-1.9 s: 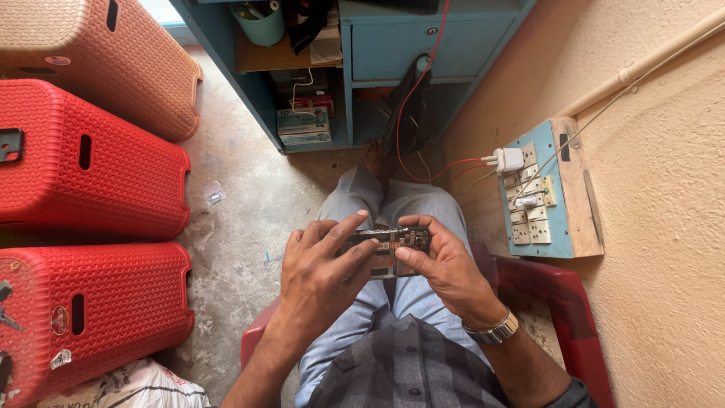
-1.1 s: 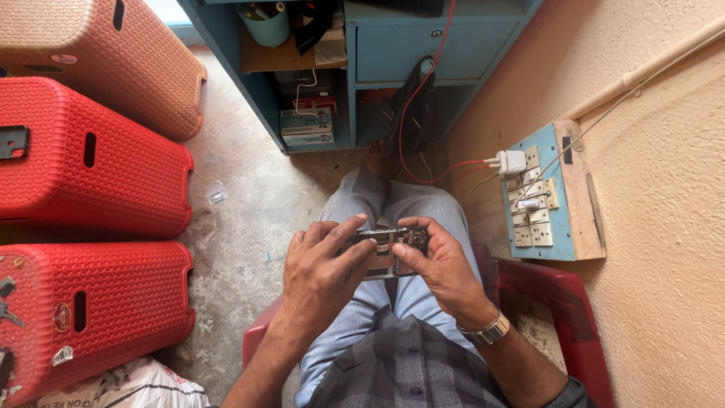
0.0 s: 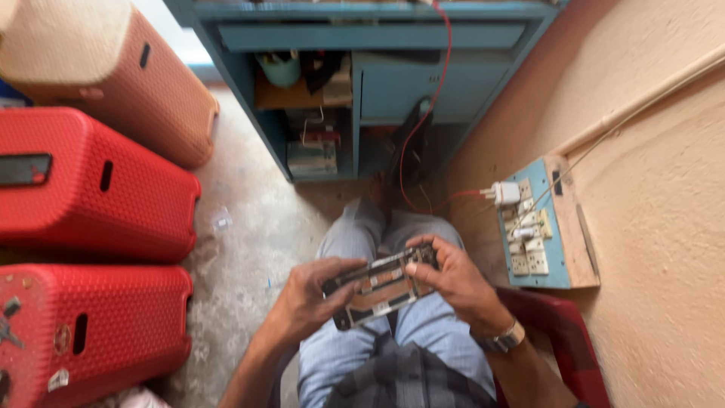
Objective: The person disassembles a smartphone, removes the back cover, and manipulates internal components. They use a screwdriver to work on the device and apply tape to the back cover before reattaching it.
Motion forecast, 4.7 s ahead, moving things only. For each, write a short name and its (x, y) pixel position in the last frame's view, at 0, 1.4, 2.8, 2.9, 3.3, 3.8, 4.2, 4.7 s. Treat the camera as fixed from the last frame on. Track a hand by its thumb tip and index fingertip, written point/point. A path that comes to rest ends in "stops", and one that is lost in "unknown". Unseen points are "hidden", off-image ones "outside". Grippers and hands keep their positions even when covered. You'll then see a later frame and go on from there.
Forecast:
opened smartphone with exposed internals: (382, 287) (394, 293) (356, 277) (355, 277) (352, 274) (354, 270) (361, 287) (368, 298)
blue and silver phone battery with yellow edges: outside outside outside outside outside (462, 88) (465, 215) (459, 271)
left hand: (357, 286)/(363, 261) (392, 285)/(396, 285) (343, 263)/(353, 253) (342, 264)/(352, 253) (341, 265)/(347, 253) (344, 258)/(354, 249) (350, 273)/(361, 262) (359, 287)/(369, 278)
right hand: (409, 268)/(405, 248) (411, 257)/(400, 244) (504, 45)/(505, 37) (506, 34)/(507, 27) outside (554, 18)/(543, 22) (472, 231)/(462, 221) (450, 266)/(447, 262)

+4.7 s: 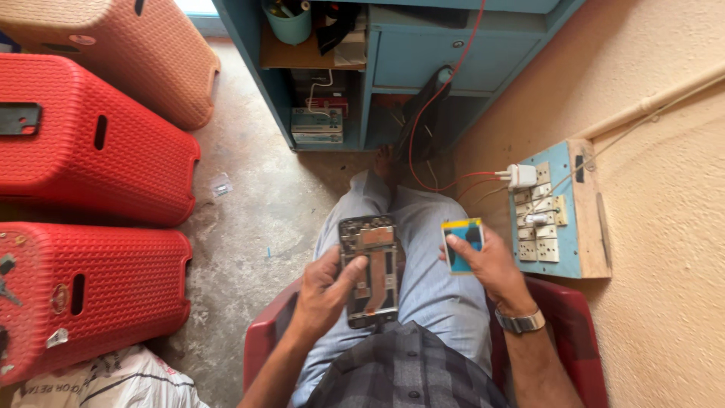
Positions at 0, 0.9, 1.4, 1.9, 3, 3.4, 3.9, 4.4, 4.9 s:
opened smartphone with exposed internals: (369, 271) (388, 298) (383, 280) (384, 280) (383, 283) (383, 284) (380, 296) stops
blue and silver phone battery with yellow edges: (463, 246) (462, 260) (461, 266) stops
left hand: (361, 260)/(372, 251) (396, 286)/(397, 251) (381, 284)/(381, 271) (385, 290)/(385, 272) (377, 291)/(379, 278) (375, 295)/(374, 280) (369, 293)/(372, 271) (392, 288)/(372, 289) (396, 286)/(377, 283)
right hand: (453, 241)/(450, 236) (417, 270)/(407, 254) (414, 273)/(404, 255) (409, 272)/(404, 265) (407, 276)/(403, 265) (407, 274)/(404, 268) (401, 280)/(404, 276) stops

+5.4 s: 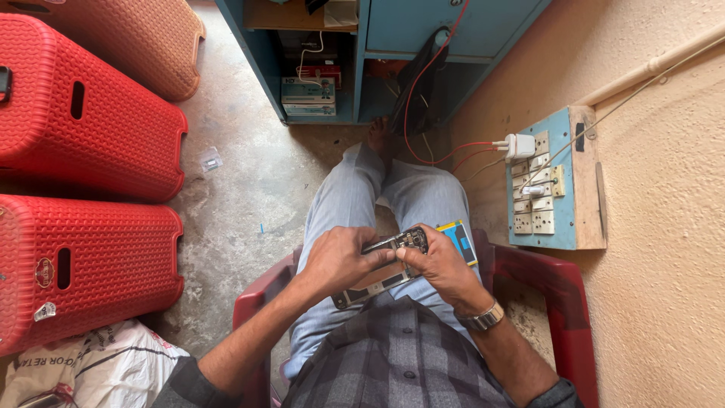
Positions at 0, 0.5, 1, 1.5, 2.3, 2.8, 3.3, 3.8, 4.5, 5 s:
opened smartphone with exposed internals: (377, 269) (386, 260) (371, 231) (334, 223) (329, 219) (331, 200) (324, 199) (317, 199) (324, 203) (325, 203)
metal tweezers: hidden hidden hidden hidden hidden (435, 179) (416, 247) (411, 242) (446, 222) (384, 225)
left hand: (393, 255)/(375, 253) (385, 251)/(384, 249) (365, 221)/(366, 221) (324, 221)/(322, 214) (318, 214)/(317, 198) (321, 200)/(313, 178) (316, 207)/(309, 193) (309, 210)/(299, 198) (317, 214)/(309, 200) (321, 217)/(316, 205)
right hand: (398, 249)/(402, 247) (400, 233)/(395, 221) (436, 120)/(432, 101) outside outside (421, 177)/(422, 174) (392, 246)/(389, 233) (391, 241)/(387, 229) (423, 225)/(407, 239) (362, 240)/(365, 232)

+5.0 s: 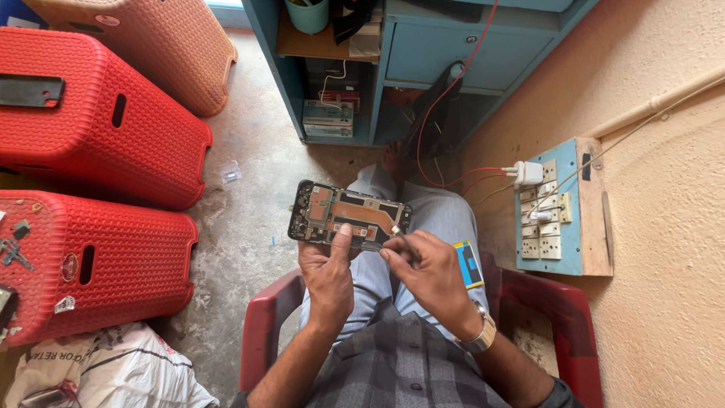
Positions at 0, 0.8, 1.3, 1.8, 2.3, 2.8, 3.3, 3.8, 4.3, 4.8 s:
metal tweezers: (406, 241) (407, 270) (429, 248) (406, 259) (417, 260) (405, 273) (390, 257) (418, 231) outside hidden
left hand: (345, 230)/(341, 218) (338, 228)/(340, 216) (341, 228)/(345, 216) (340, 229)/(344, 217) (341, 228)/(345, 214) (342, 229)/(345, 217) (347, 232)/(351, 219) (342, 229)/(344, 215) (337, 224)/(333, 210) (352, 211)/(352, 198)
right hand: (383, 255)/(386, 247) (402, 263)/(402, 255) (416, 246)/(406, 240) (395, 260)/(385, 247) (400, 261)/(394, 246) (385, 277)/(380, 259) (383, 266)/(377, 240) (403, 243)/(400, 227) outside outside

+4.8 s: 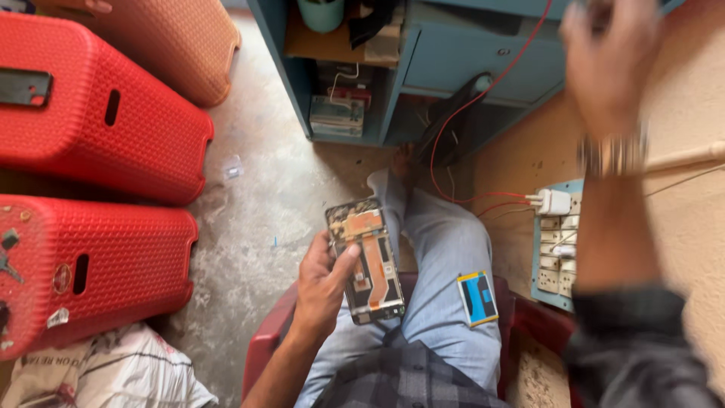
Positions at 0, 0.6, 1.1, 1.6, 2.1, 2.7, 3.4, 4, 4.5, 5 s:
opened smartphone with exposed internals: (364, 261) (368, 278) (382, 279) (386, 281) (385, 277) (371, 285) (370, 291) stops
blue and silver phone battery with yellow edges: (478, 298) (466, 303) (506, 318) (425, 315) (390, 307) (375, 311) (369, 316) (366, 314) (369, 315) (369, 310)
left hand: (355, 247)/(355, 229) (357, 266)/(359, 241) (372, 307)/(354, 236) (370, 313)/(360, 238) (370, 307)/(357, 238) (387, 307)/(351, 239) (391, 301)/(359, 248) (387, 295)/(353, 248) (384, 292)/(354, 252) (374, 288)/(346, 253)
right hand: (565, 8)/(572, 7) (456, 309)/(480, 291) (516, 307)/(496, 274) (433, 310)/(446, 269) (391, 298)/(409, 268) (400, 301)/(400, 282) (384, 299)/(399, 274) (392, 300)/(390, 282) (396, 309)/(393, 284) (393, 314)/(397, 278)

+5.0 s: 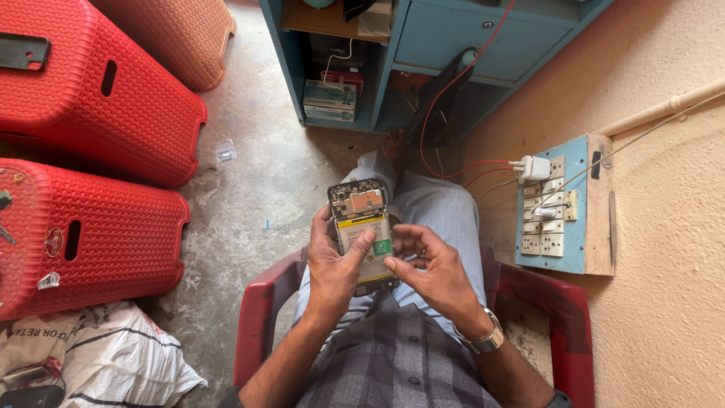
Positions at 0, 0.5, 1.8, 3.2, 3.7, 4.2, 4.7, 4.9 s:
opened smartphone with exposed internals: (364, 237) (373, 245) (371, 254) (356, 221) (354, 221) (354, 213) (345, 218) (350, 198)
blue and silver phone battery with yellow edges: (367, 248) (374, 259) (373, 269) (356, 232) (354, 233) (355, 225) (347, 225) (351, 207)
black phone back housing frame: hidden hidden hidden outside outside outside outside (389, 49)
left hand: (371, 232)/(345, 202) (383, 243)/(358, 217) (372, 230)/(374, 221) (353, 219)/(352, 205) (351, 218)/(349, 205) (351, 206)/(349, 193) (340, 206)/(340, 193) (322, 188)/(342, 172)
right hand: (389, 263)/(393, 231) (390, 231)/(390, 219) (388, 232)/(380, 225) outside outside outside outside (432, 95)/(432, 105)

